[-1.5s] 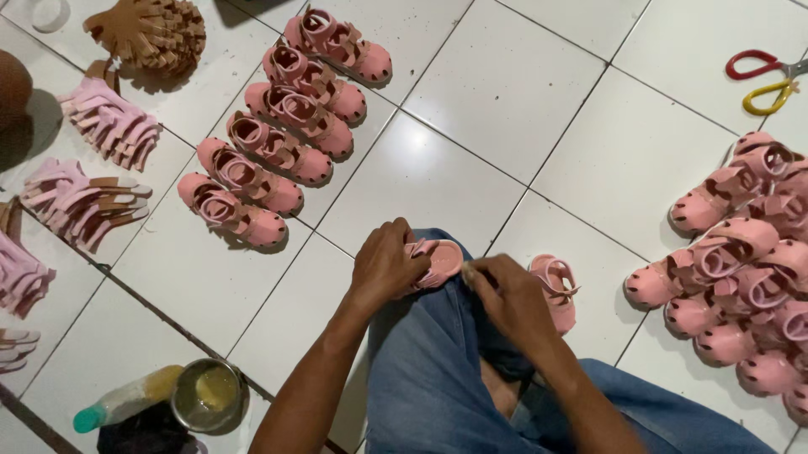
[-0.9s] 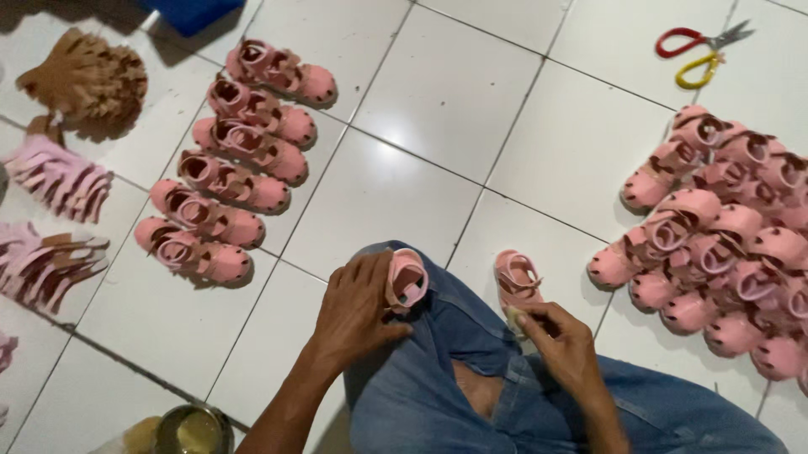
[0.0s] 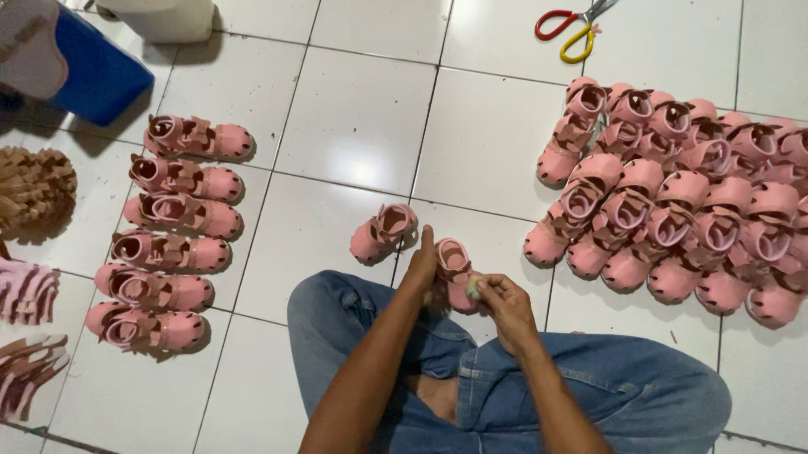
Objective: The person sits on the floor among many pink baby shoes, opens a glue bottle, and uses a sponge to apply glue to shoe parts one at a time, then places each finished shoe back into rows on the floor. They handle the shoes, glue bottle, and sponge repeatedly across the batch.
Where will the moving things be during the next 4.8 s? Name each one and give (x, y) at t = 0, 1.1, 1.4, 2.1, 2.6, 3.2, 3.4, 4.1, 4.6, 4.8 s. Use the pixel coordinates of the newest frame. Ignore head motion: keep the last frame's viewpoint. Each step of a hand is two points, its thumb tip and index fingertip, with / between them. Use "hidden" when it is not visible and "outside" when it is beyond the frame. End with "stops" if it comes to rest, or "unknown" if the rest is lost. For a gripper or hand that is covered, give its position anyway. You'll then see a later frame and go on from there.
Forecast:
pink baby shoe: (457, 276) (374, 332) (325, 338) (316, 336) (334, 345) (326, 354) (327, 355) (419, 313) (486, 270) (481, 293)
small yellowish sponge: (475, 289) (449, 313) (357, 303) (335, 299) (399, 334) (416, 362) (413, 368) (475, 298) (533, 250) (510, 257)
left hand: (431, 217)/(460, 246) (385, 326)/(371, 304) (341, 330)/(319, 318) (336, 331)/(315, 318) (338, 312)/(354, 315) (323, 306)/(376, 284) (329, 307)/(369, 283) (421, 296)/(405, 283) (442, 282)/(421, 244) (450, 320)/(462, 264)
right hand: (475, 277)/(470, 273) (453, 324)/(455, 301) (359, 313)/(359, 296) (341, 313)/(338, 304) (410, 334)/(404, 323) (437, 359)/(417, 350) (432, 363)/(412, 351) (483, 298)/(484, 291) (540, 251)/(542, 248) (516, 257)/(516, 254)

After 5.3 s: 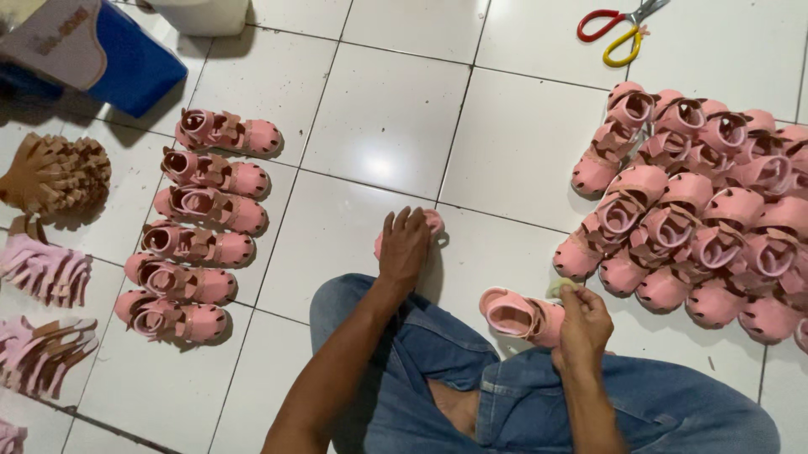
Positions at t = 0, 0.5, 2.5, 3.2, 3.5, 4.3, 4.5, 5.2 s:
pink baby shoe: (414, 230) (431, 232) (103, 378) hidden hidden hidden hidden hidden
pink baby shoe: (524, 317) (556, 304) (143, 400) hidden hidden hidden hidden hidden
small yellowish sponge: (562, 288) (597, 278) (534, 272) outside outside outside (613, 330) (618, 306)
clear glue bottle: hidden hidden hidden outside outside (663, 439) (524, 383) (507, 363)
left hand: (443, 226)/(428, 194) (432, 258)/(421, 215) (118, 359)/(127, 377) unknown
right hand: (568, 281)/(573, 278) (609, 275)/(605, 270) (524, 245)/(526, 244) outside outside outside (615, 342)/(620, 320) (626, 312)/(627, 298)

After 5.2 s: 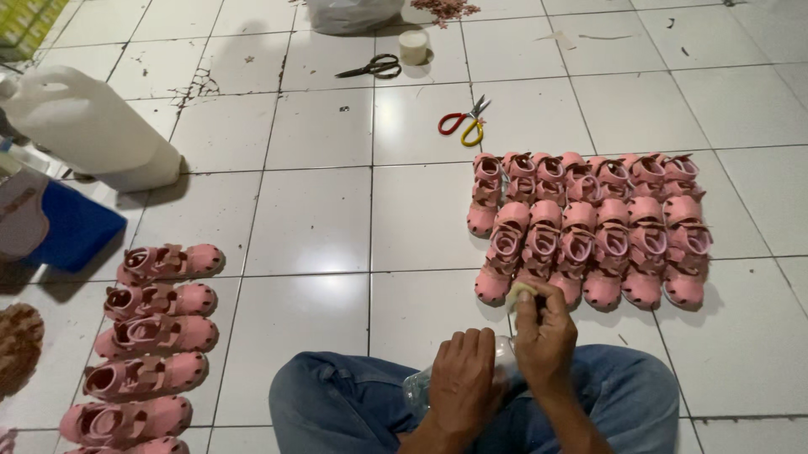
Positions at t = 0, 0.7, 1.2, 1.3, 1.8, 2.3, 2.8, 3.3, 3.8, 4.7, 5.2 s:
small yellowish sponge: (519, 295) (444, 293) (422, 303) (422, 303) (422, 303) (422, 303) (422, 303) (422, 303) (422, 303) (379, 313) (397, 311)
clear glue bottle: (457, 375) (410, 369) (405, 379) (409, 379) (385, 365) (409, 368) (378, 359) (404, 369) (365, 357) (387, 350) (371, 386)
left hand: (500, 376)/(490, 350) (434, 374)/(406, 346) (441, 361)/(426, 341) (446, 360)/(431, 339) (426, 346)/(419, 324) (425, 374)/(412, 337) (407, 362)/(392, 330) (420, 379)/(404, 343) (394, 360)/(362, 334) (405, 366)/(383, 333) (406, 374)/(389, 350)
right hand: (525, 297)/(523, 287) (447, 290)/(452, 288) (439, 306)/(462, 328) (440, 305)/(459, 325) (430, 297)/(449, 319) (413, 334)/(429, 325) (413, 346)/(410, 311) (419, 358)/(409, 336) (436, 344)/(442, 324) (396, 330)/(396, 313) (411, 332)/(402, 315)

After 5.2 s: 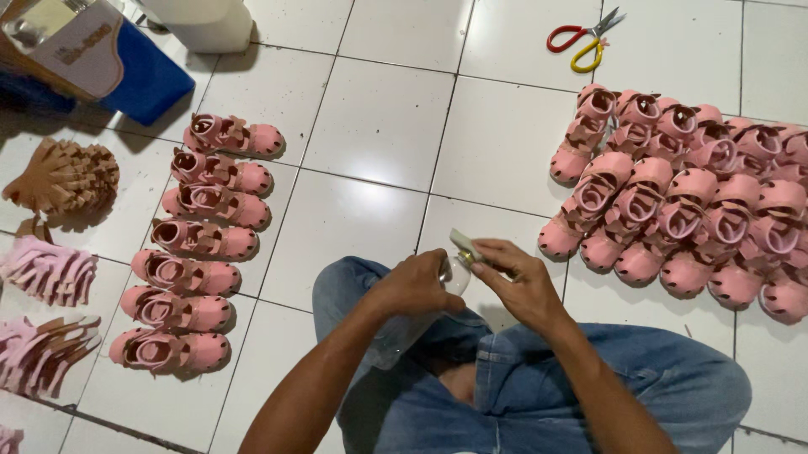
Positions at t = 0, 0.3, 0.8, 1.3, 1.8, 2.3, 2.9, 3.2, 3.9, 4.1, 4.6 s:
small yellowish sponge: (463, 243) (469, 250) (467, 236) (466, 241) (688, 390) (713, 404) stops
clear glue bottle: (419, 309) (419, 309) (466, 270) (467, 272) (474, 304) (455, 310) (444, 299) (427, 283) (439, 293) (467, 297) (489, 317)
yellow bottle cap: hidden hidden hidden hidden (540, 295) (540, 295) (540, 295) (528, 296) (504, 297) (512, 278) (532, 316)
left hand: (458, 308)/(443, 279) (455, 308)/(442, 282) (492, 290)/(481, 250) (492, 285)/(484, 243) (502, 325)/(485, 282) (485, 328)/(465, 287) (477, 320)/(456, 279) (458, 297)/(434, 259) (469, 313)/(448, 272) (483, 319)/(473, 275) (495, 347)/(509, 299)
right hand: (474, 269)/(467, 248) (481, 270)/(473, 256) (492, 269)/(483, 239) (485, 268)/(477, 240) (710, 381)/(721, 371) (520, 304)/(539, 282) (516, 298)/(535, 276) (501, 340)/(521, 316) (493, 299)/(499, 278) (514, 299)/(513, 265) (522, 334)/(523, 298)

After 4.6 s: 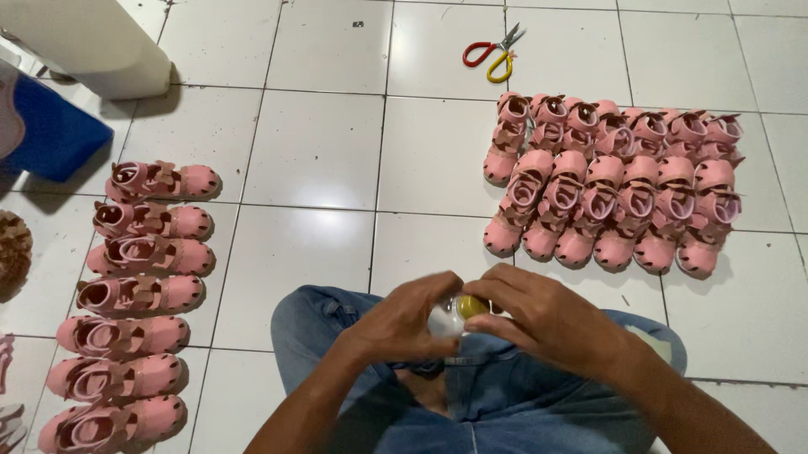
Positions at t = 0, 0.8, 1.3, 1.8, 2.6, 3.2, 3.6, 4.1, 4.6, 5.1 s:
small yellowish sponge: (651, 342) (651, 342) (651, 342) (651, 342) (651, 342) (584, 352) (541, 346) (527, 323) (532, 299) (569, 258)
clear glue bottle: (444, 318) (422, 326) (450, 295) (777, 426) outside stops
yellow bottle cap: (471, 306) (494, 312) (492, 268) outside outside stops
left hand: (455, 345)/(460, 298) (470, 328)/(470, 306) (484, 310)/(459, 270) (522, 364)/(514, 305) (522, 363)/(512, 319) (560, 353)/(572, 341) (529, 346)/(535, 331) (514, 330)/(510, 318) (504, 303)/(516, 307) (529, 247)/(493, 206)
right hand: (474, 327)/(470, 294) (489, 294)/(505, 316) (492, 302)/(490, 282) (761, 410)/outside (698, 433)/(695, 425) (589, 373)/(607, 360) (539, 346)/(555, 333) (531, 329)/(535, 312) (525, 314)/(535, 295) (560, 264)/(563, 251)

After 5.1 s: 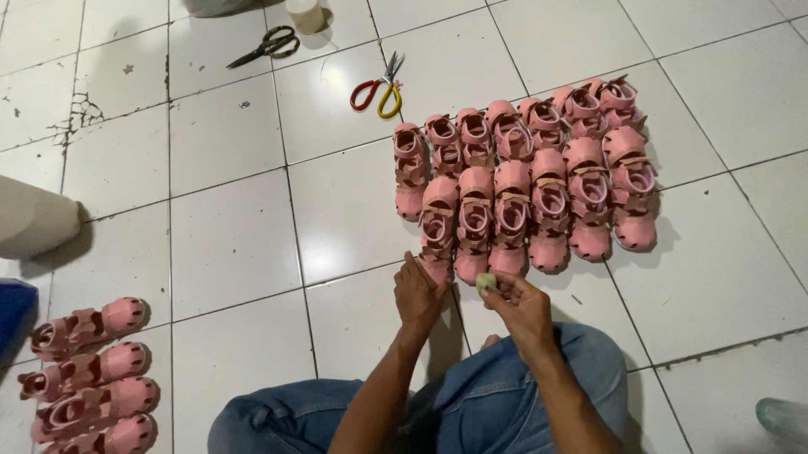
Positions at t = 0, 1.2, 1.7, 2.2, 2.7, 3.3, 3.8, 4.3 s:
pink baby shoe: (434, 261) (427, 419) (492, 410) (372, 414) (345, 420) (339, 426) (348, 436) (348, 429)
small yellowish sponge: (486, 282) (429, 356) (552, 390) (383, 397) (401, 425) (401, 426) (370, 413) (366, 423)
left hand: (455, 274)/(407, 244) (423, 412)/(430, 401) (490, 400)/(487, 390) (367, 418)/(364, 399) (335, 429)/(341, 412) (336, 424)/(341, 399) (342, 438)/(350, 409) (343, 434)/(348, 412)
right hand: (483, 288)/(486, 271) (437, 359)/(439, 341) (558, 401)/(560, 371) (412, 399)/(402, 368) (439, 438)/(418, 409) (434, 438)/(415, 415) (419, 437)/(385, 416) (407, 429)/(391, 405)

